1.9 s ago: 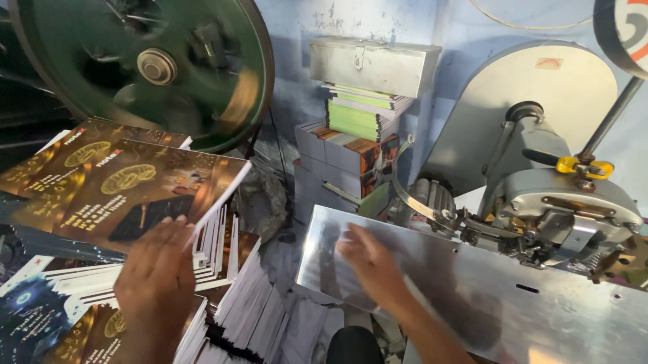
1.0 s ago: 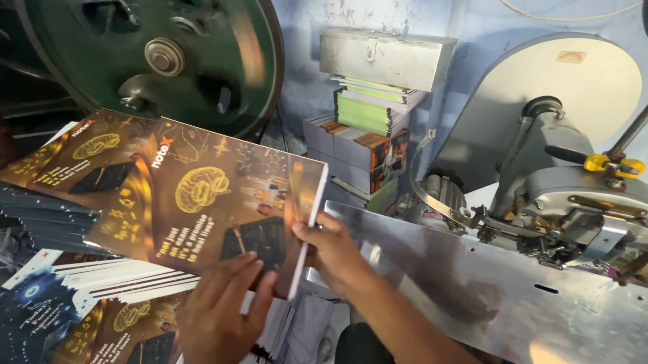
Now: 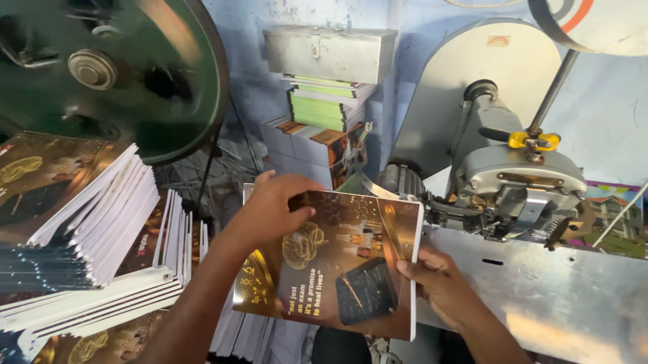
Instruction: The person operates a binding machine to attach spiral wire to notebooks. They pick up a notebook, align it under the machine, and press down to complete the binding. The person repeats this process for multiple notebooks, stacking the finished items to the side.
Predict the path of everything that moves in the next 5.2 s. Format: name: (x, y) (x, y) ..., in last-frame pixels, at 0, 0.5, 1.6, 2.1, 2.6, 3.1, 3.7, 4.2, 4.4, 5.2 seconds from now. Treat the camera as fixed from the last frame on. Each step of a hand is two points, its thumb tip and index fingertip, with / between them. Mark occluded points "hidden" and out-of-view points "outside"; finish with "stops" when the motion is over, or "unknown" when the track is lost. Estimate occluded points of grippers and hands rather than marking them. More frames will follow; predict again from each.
brown noteX notebook: (326, 258) (348, 264) (359, 266) (320, 271) (301, 259) (272, 237) (281, 230) (313, 252) (322, 257) (395, 273)
left hand: (311, 215)/(319, 192) (327, 218)/(334, 203) (284, 268)/(288, 243) (254, 282)/(255, 266) (235, 279)/(239, 257) (130, 242)/(173, 256) (205, 229)/(211, 217) (266, 213)/(264, 212) (280, 214)/(272, 213) (344, 226)/(330, 229)
right hand: (402, 264)/(389, 250) (418, 268)/(406, 258) (432, 276)/(420, 265) (399, 291)/(396, 256) (390, 315)/(378, 296) (346, 300)/(335, 286) (335, 254)/(325, 243) (370, 233)/(375, 252) (380, 236)/(386, 253) (457, 246)/(464, 264)

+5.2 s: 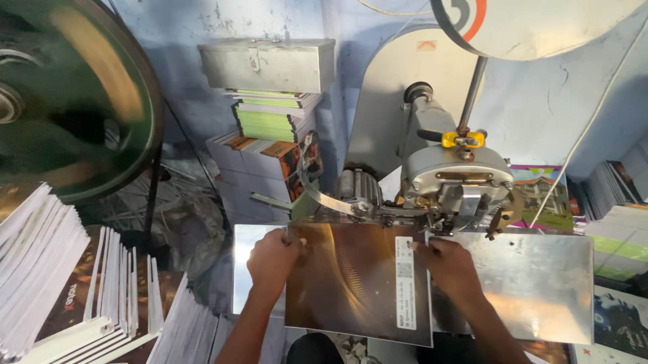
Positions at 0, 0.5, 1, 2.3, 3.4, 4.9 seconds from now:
brown noteX notebook: (359, 281) (393, 282) (401, 282) (428, 284) (458, 288) (504, 292)
left hand: (303, 240)/(290, 245) (335, 242)/(325, 244) (344, 244)/(332, 245) (370, 249)/(367, 238) (393, 266)/(395, 241) (435, 271)/(437, 247)
right hand: (415, 246)/(424, 262) (452, 249)/(461, 258) (463, 254)/(465, 225) (466, 260)/(468, 228) (485, 260)/(485, 228) (480, 246)/(474, 228)

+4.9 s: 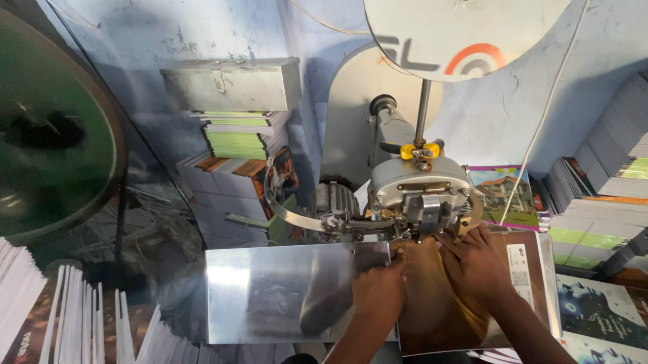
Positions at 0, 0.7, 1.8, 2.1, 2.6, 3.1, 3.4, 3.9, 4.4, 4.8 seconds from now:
brown noteX notebook: (468, 293) (478, 291) (540, 258) (554, 228) (569, 250) (565, 239) (585, 246) (644, 287) (612, 316) (577, 298)
left hand: (403, 278)/(404, 254) (413, 282)/(411, 249) (603, 308)/(567, 263) (613, 300)/(583, 252) (513, 244)/(517, 226) (485, 232)/(502, 222) (522, 253)/(522, 225) (494, 272)/(491, 246) (440, 273)/(434, 258) (421, 277)/(412, 264)
right hand: (443, 250)/(436, 232) (462, 264)/(458, 231) (603, 283)/(600, 261) (589, 293)/(599, 254) (514, 319)/(535, 272) (594, 311)/(601, 318) (611, 322)/(611, 327) outside (634, 350)/(622, 346) (573, 323)/(570, 319)

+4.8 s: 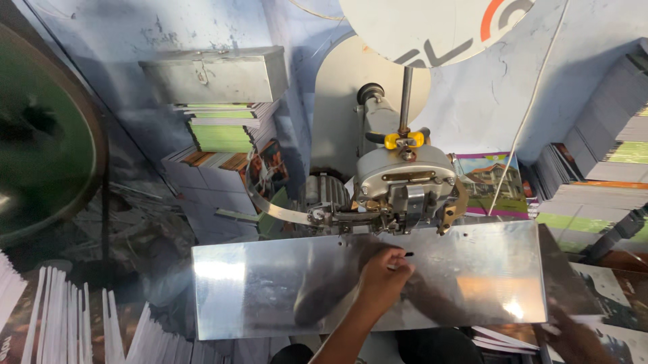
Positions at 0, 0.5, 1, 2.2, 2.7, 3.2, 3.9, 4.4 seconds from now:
left hand: (411, 267)/(402, 253) (413, 270)/(401, 244) (362, 269)/(364, 255) (254, 281)/(263, 255) (171, 278)/(161, 259) outside outside outside
right hand: (561, 306)/(558, 302) (552, 277)/(575, 264) (414, 282)/(414, 260) (279, 265)/(265, 239) (271, 264)/(264, 237) (269, 263)/(264, 236) (269, 264)/(264, 237) (207, 280)/(216, 251)

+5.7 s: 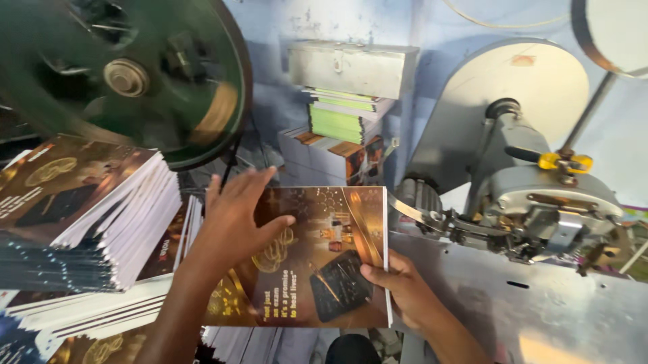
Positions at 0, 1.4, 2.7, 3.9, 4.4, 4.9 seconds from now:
brown noteX notebook: (302, 257) (354, 259) (298, 247) (352, 274) (403, 289) (449, 299)
left hand: (289, 218)/(271, 168) (277, 264)/(276, 249) (180, 249)/(206, 246) (302, 224)/(292, 228) (343, 238)/(331, 238) (381, 242)/(370, 244)
right hand: (365, 270)/(356, 250) (414, 276)/(405, 255) (357, 289)/(348, 272) (410, 256)/(417, 276) (463, 266)/(470, 286) (513, 276)/(519, 293)

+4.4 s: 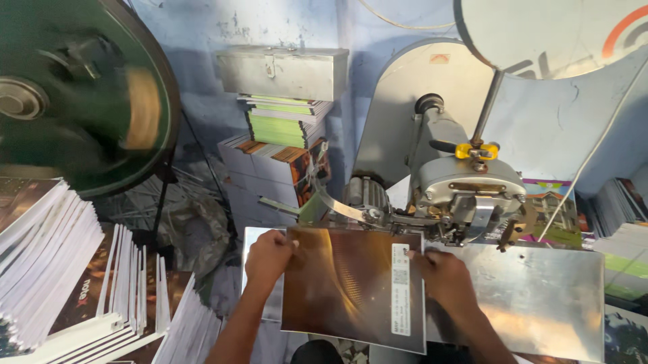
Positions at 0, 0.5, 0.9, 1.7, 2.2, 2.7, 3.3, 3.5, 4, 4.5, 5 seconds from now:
brown noteX notebook: (354, 287) (396, 290) (410, 288) (414, 291) (425, 294) (456, 295) (467, 297) (467, 296) (496, 300) (510, 302) (519, 303)
left hand: (296, 243)/(285, 245) (334, 242)/(324, 245) (350, 246)/(335, 248) (354, 246)/(341, 248) (364, 252)/(364, 239) (389, 257)/(392, 242) (400, 261)/(405, 243) (400, 266)/(406, 244) (426, 273)/(431, 251) (436, 276)/(444, 247) (442, 277)/(449, 251)
right hand: (412, 255)/(421, 273) (456, 258)/(464, 273) (473, 260)/(483, 232) (479, 267)/(479, 239) (481, 266)/(488, 235) (469, 263)/(479, 236) (482, 263)/(494, 234) (484, 264)/(494, 235) (472, 252)/(471, 238) (476, 253)/(474, 244) (482, 253)/(479, 243)

